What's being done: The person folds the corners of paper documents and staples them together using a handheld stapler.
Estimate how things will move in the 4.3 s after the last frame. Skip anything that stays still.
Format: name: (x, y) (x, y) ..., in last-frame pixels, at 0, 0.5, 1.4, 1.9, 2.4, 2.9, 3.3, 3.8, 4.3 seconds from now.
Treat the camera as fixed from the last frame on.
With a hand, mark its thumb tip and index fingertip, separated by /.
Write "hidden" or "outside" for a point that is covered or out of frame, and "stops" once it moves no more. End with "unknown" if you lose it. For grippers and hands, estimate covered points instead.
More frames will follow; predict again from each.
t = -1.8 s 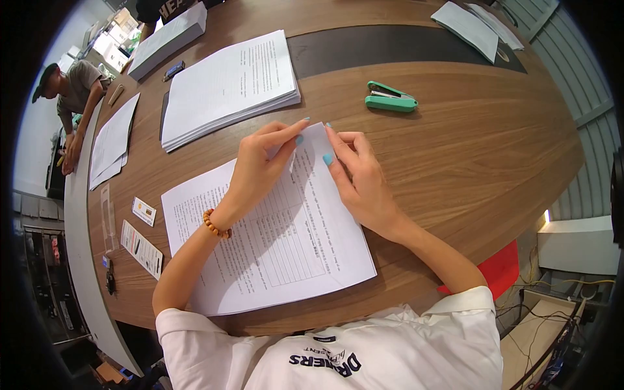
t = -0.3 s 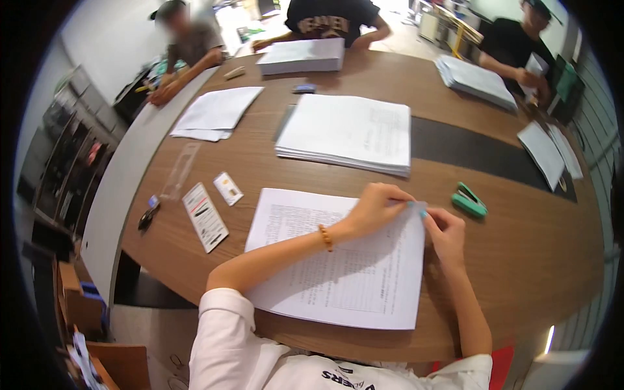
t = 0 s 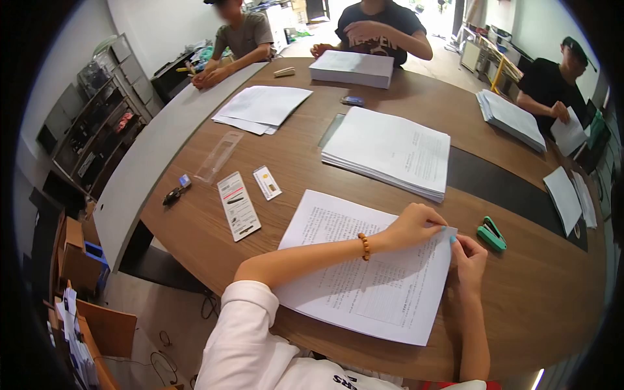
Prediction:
green handheld stapler: (491, 235) (487, 234) (479, 247) (466, 242) (465, 243) (463, 241) (462, 240) (491, 241) (506, 250)
left hand: (440, 230)/(444, 223) (440, 233)/(445, 226) (436, 229)/(443, 225) (438, 230)/(445, 226) (437, 231)/(445, 226) (436, 231)/(445, 226) (436, 231)/(445, 226) (436, 229)/(443, 226) (405, 221)/(412, 215)
right hand: (452, 240)/(450, 235) (489, 236)/(500, 218) (472, 256)/(476, 243) (460, 253)/(468, 241) (457, 252)/(466, 245) (455, 249)/(468, 246) (455, 246)/(469, 245) (487, 246)/(487, 249) (513, 243)/(500, 247)

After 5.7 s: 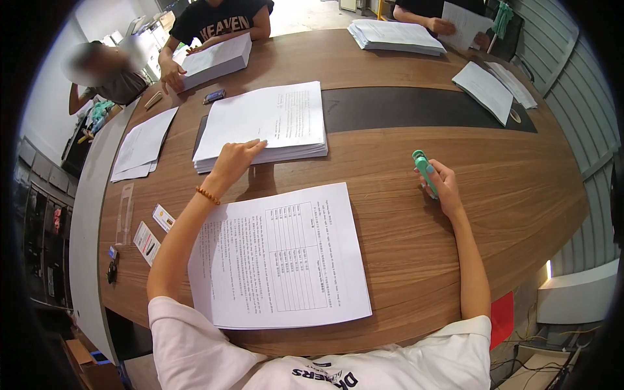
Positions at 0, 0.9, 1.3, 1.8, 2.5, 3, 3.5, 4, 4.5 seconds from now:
green handheld stapler: (426, 173) (411, 177) stops
left hand: (252, 150)/(262, 141) (269, 151)/(267, 146) (321, 195)/(323, 183) stops
right hand: (427, 166)/(420, 173) (405, 181)/(416, 161) (395, 137)/(372, 128) (370, 127)/(346, 123) (346, 127)/(334, 125) unknown

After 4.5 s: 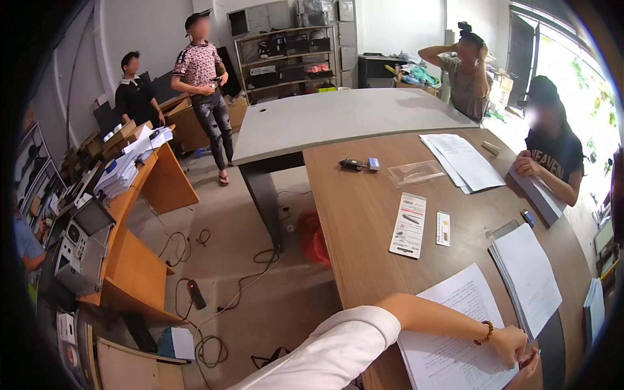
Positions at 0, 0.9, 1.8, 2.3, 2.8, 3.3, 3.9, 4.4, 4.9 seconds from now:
right hand: (539, 345)/(536, 337) (532, 356)/(529, 350) (530, 360)/(524, 355) unknown

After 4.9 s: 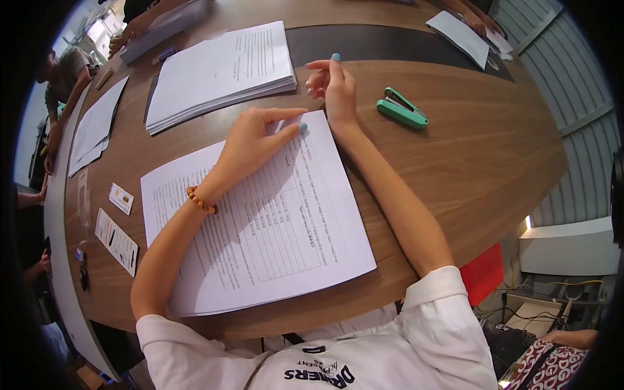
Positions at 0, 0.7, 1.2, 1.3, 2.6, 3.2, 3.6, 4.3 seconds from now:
left hand: (299, 127)/(301, 113) (301, 130)/(303, 118) (287, 118)/(287, 85) (240, 72)/(244, 33) unknown
right hand: (336, 55)/(307, 68) (337, 68)/(320, 71) (337, 68)/(321, 73) (347, 73)/(333, 82) unknown

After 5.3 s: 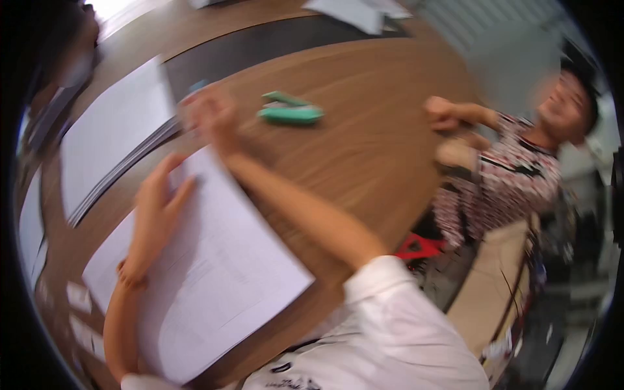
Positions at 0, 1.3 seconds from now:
left hand: (189, 180)/(185, 158) (181, 167)/(176, 149)
right hand: (199, 86)/(190, 105) (214, 65)/(200, 82)

